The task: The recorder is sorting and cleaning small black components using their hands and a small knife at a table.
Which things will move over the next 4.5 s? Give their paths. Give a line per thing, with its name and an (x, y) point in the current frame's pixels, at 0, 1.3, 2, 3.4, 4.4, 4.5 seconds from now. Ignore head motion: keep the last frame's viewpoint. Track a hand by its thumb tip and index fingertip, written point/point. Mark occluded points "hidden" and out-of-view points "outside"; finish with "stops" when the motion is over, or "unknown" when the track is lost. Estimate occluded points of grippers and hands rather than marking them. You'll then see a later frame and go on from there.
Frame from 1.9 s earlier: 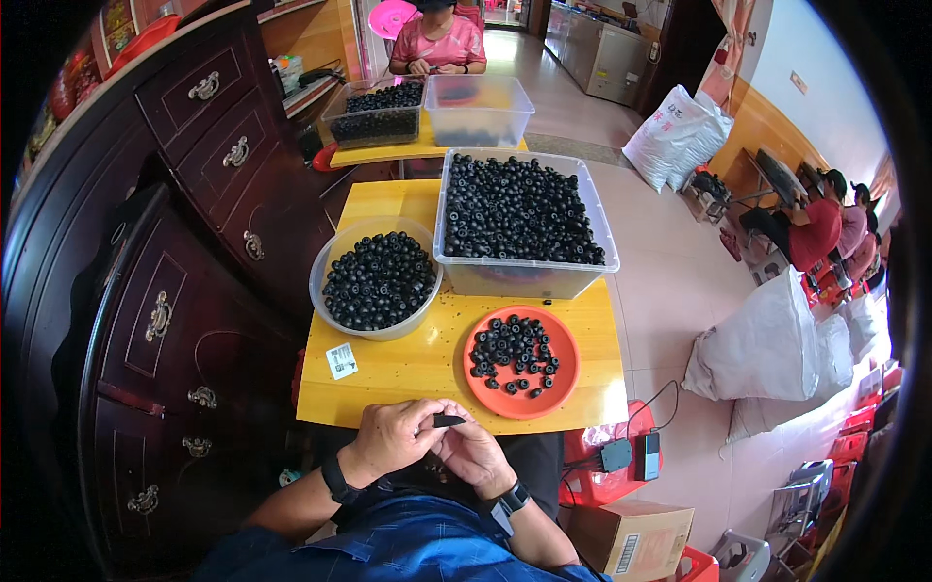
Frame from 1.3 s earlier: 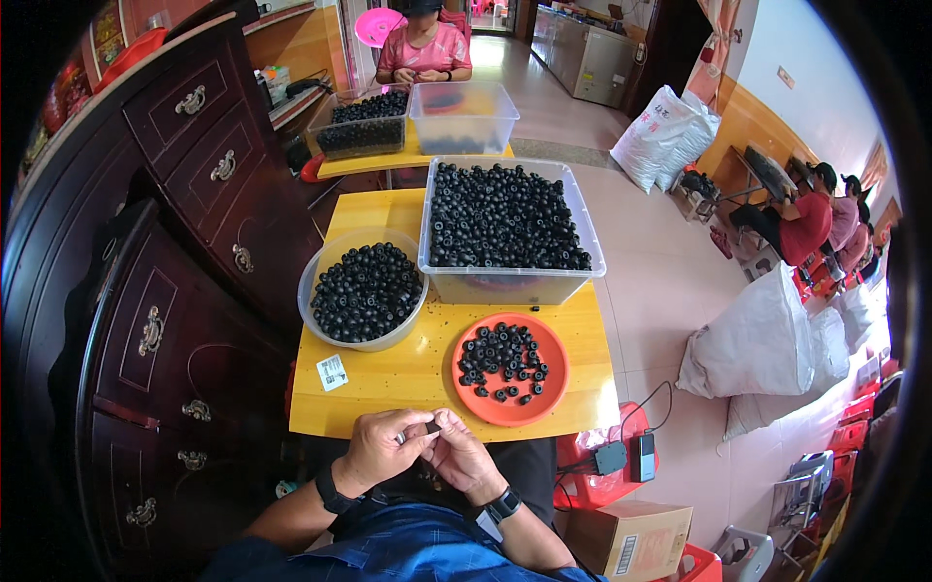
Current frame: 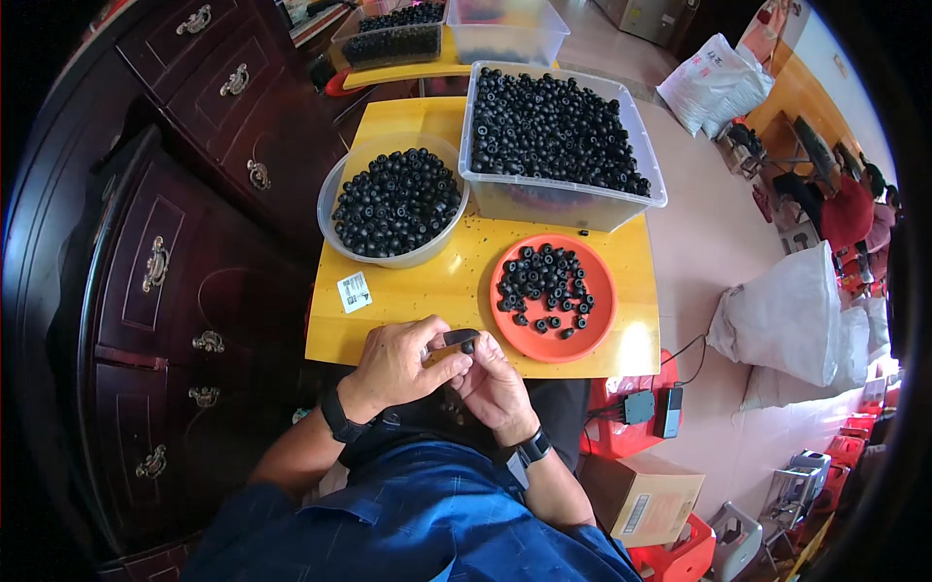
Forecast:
small knife with dark blade: (453, 338) (454, 352) (426, 316) (450, 376) stops
left hand: (468, 358)/(443, 342) (455, 366)/(452, 346) (433, 329)/(431, 300) (450, 387)/(446, 375) stops
right hand: (481, 339)/(475, 347) (471, 354)/(458, 346) (491, 327)/(503, 292) (512, 321)/(528, 322) (541, 330)/(523, 335) (532, 334)/(515, 339)

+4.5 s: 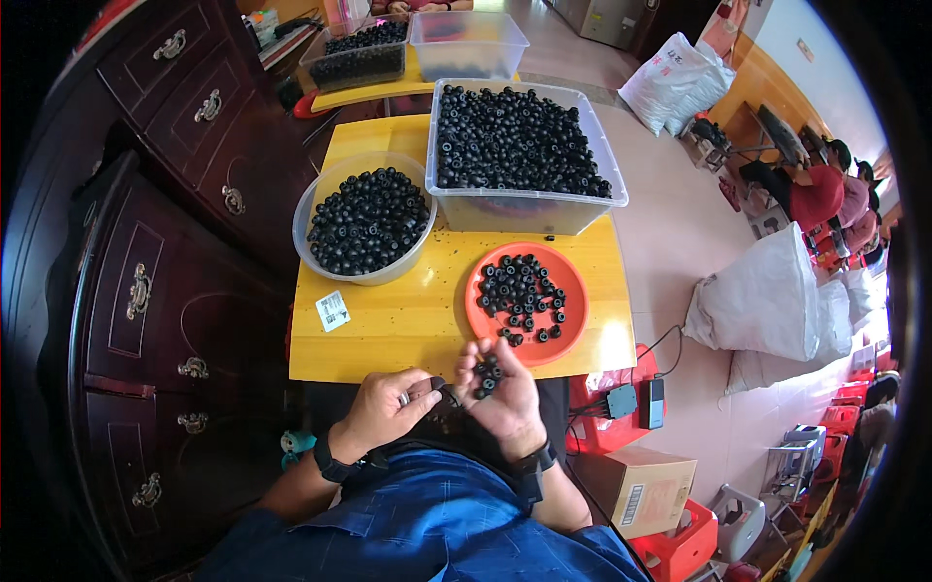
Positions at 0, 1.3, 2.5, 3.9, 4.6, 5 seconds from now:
small knife with dark blade: (431, 384) (418, 379) (420, 368) (424, 376) (403, 353) (412, 358)
handful of small black rings: (486, 375) (444, 399) (447, 398) (445, 401) (443, 401) (438, 396)
left hand: (435, 399)/(433, 385) (431, 391)/(426, 368) (436, 388)/(409, 375) (438, 388)/(407, 378) (423, 375)/(423, 366) (421, 373)/(409, 365)
right hand: (506, 338)/(489, 344) (436, 366)/(422, 381) (439, 367)/(420, 371) (439, 367)/(430, 370) (437, 364)/(425, 372) (435, 359)/(420, 368)

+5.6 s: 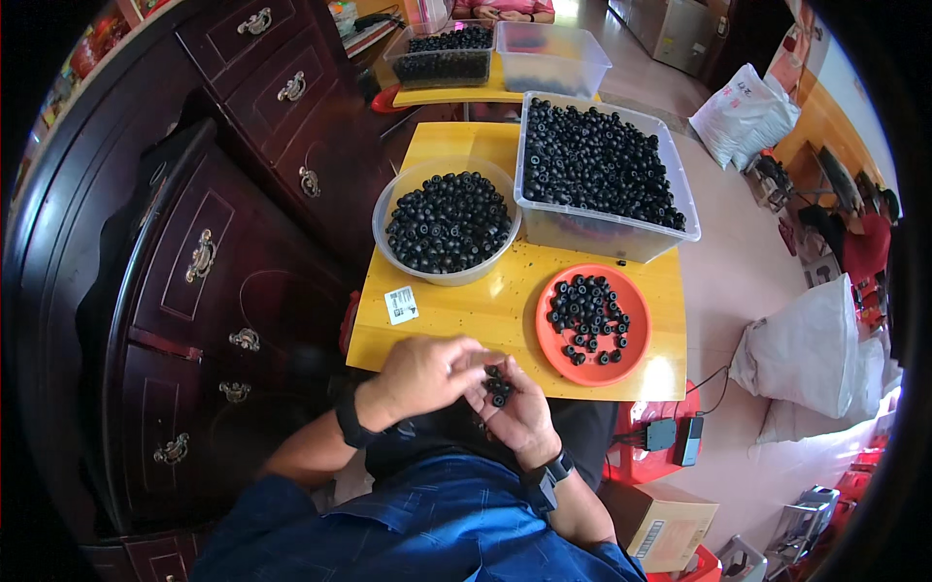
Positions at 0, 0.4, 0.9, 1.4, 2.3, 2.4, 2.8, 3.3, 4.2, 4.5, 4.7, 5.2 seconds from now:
small knife with dark blade: (481, 359) (482, 367) (483, 377) (463, 376) (472, 348) (472, 347) (468, 344) (468, 340) (476, 346) (472, 342) (468, 332) (480, 358)
left hand: (480, 370)/(475, 349) (493, 388)/(492, 368) (482, 385)/(471, 371) (479, 382)/(485, 360) (486, 367)/(458, 353) (486, 366)/(458, 353) (481, 357)/(455, 353) (476, 354)/(459, 349) (485, 360)/(459, 355) (476, 352)/(475, 334) (468, 343)/(466, 322) (481, 368)/(478, 346)
right hand: (512, 359)/(486, 355) (500, 371)/(479, 357) (488, 375)/(475, 374) (489, 367)/(475, 362) (493, 350)/(477, 349) (494, 349)/(478, 349) (490, 346)/(478, 344) (494, 344)/(485, 346) (490, 346)/(481, 344) (489, 344)/(481, 344) (486, 347)/(474, 346) (499, 340)/(472, 331)

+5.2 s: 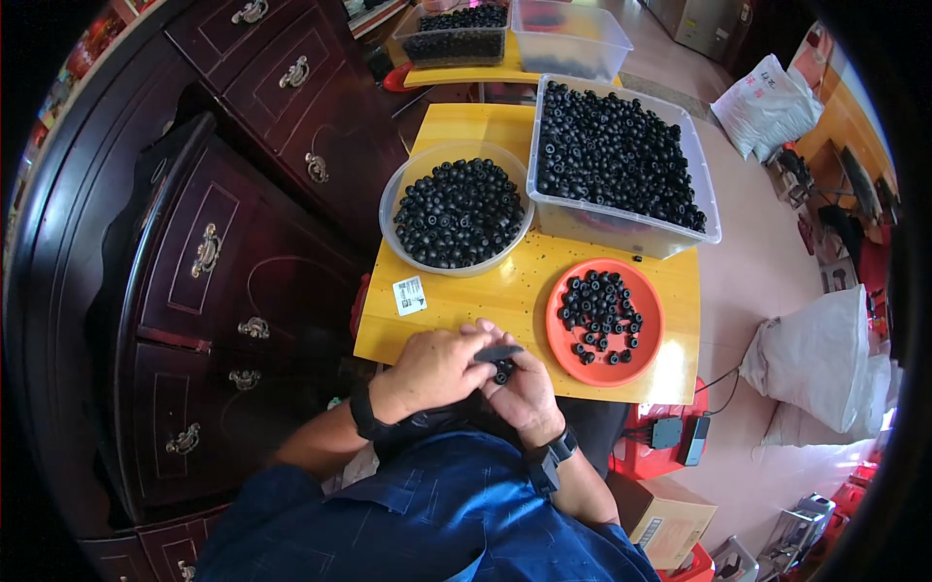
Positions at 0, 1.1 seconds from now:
right hand: (510, 335)/(483, 324) (512, 337)/(501, 340)

